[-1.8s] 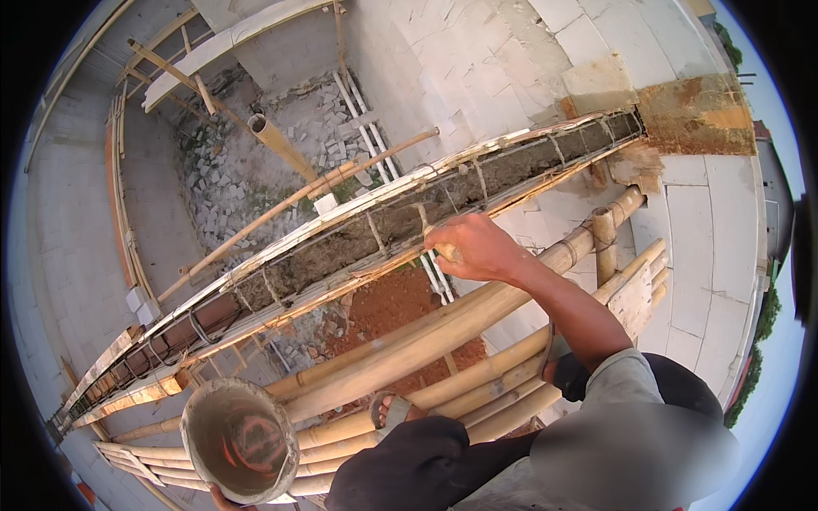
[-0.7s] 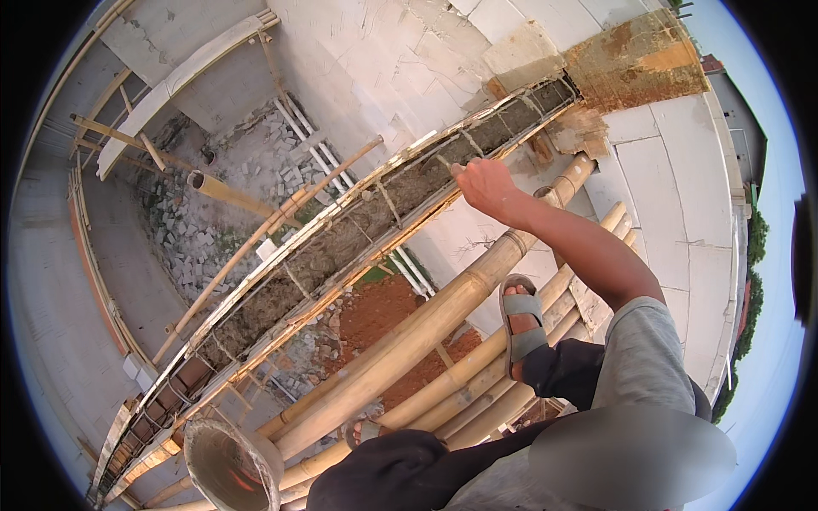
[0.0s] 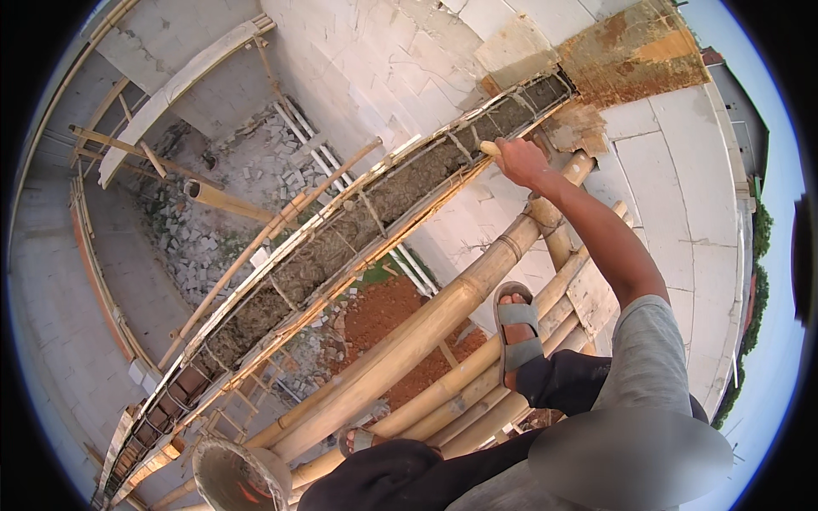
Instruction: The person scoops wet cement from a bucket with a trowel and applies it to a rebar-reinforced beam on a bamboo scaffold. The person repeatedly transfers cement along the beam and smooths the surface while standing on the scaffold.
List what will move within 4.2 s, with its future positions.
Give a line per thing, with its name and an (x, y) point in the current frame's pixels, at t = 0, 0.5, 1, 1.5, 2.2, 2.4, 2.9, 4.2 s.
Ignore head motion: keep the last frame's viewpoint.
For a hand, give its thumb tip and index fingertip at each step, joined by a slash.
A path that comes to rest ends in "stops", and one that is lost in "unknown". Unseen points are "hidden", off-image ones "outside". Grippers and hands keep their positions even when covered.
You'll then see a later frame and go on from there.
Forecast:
wooden-handled trowel: (479, 144) (482, 143) (501, 138) (443, 173) (428, 192) (434, 179) (422, 187) (388, 205)
right hand: (499, 155)/(504, 151) (505, 153)/(500, 140) (520, 145)/(526, 140) (462, 193)/(470, 186) (453, 197)/(462, 191) (452, 187)/(462, 179) (454, 183)/(461, 176) (456, 230)/(446, 204)

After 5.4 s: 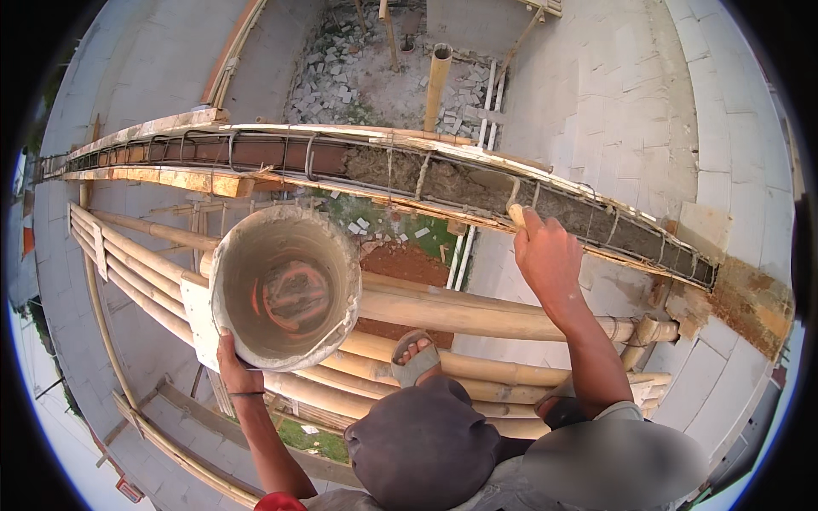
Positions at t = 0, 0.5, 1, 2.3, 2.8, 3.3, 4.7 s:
wooden-handled trowel: (514, 204) (518, 204) (536, 211) hidden hidden hidden hidden
cement-coated bucket: (286, 289) (289, 288) (242, 315) hidden (704, 481) (649, 498) hidden
left hand: (222, 333)/(232, 318) (237, 342)/(246, 329) (185, 364)/(171, 336) unknown
right hand: (516, 234)/(523, 215) (523, 271)/(544, 227) (614, 395)/(617, 393) (667, 506)/(656, 507) (674, 480)/(662, 495) stops

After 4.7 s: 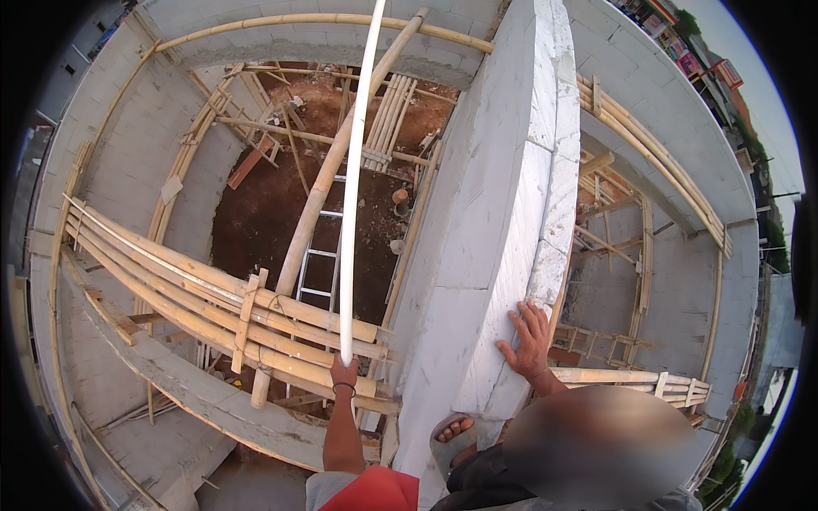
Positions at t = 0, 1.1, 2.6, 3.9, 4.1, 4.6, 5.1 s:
long white PVC pipe: (349, 230) (270, 321) (274, 219) (470, 275) (472, 290) (554, 485) hidden
left hand: (357, 357)/(348, 357) (294, 415)/(280, 420) (278, 386)/(266, 392) (367, 350)/(355, 352) (360, 344)/(346, 342) (359, 339)/(345, 338) (384, 411)/(367, 386)
right hand: (500, 342)/(513, 315) (494, 340)/(503, 313) (484, 342)/(494, 318) (478, 333)/(495, 302) (477, 332)/(495, 302) (452, 339)/(460, 307) (348, 300)/(342, 239)

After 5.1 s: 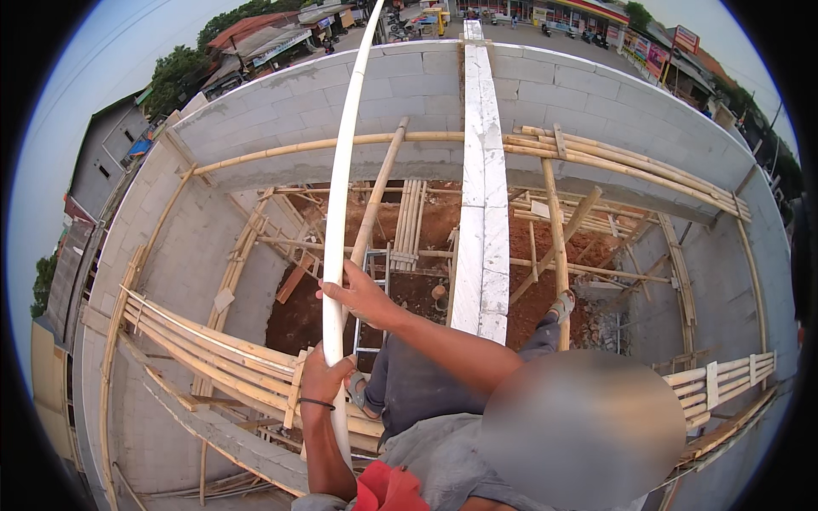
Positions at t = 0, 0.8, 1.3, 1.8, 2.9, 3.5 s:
long white PVC pipe: (332, 287) (445, 210) (544, 203) (521, 218) (402, 223) (407, 281)
left hand: (353, 358)/(346, 348) (439, 256)/(422, 244) (515, 243)/(498, 235) (473, 274)/(462, 270) (435, 298)/(427, 287) (439, 327)/(426, 309)

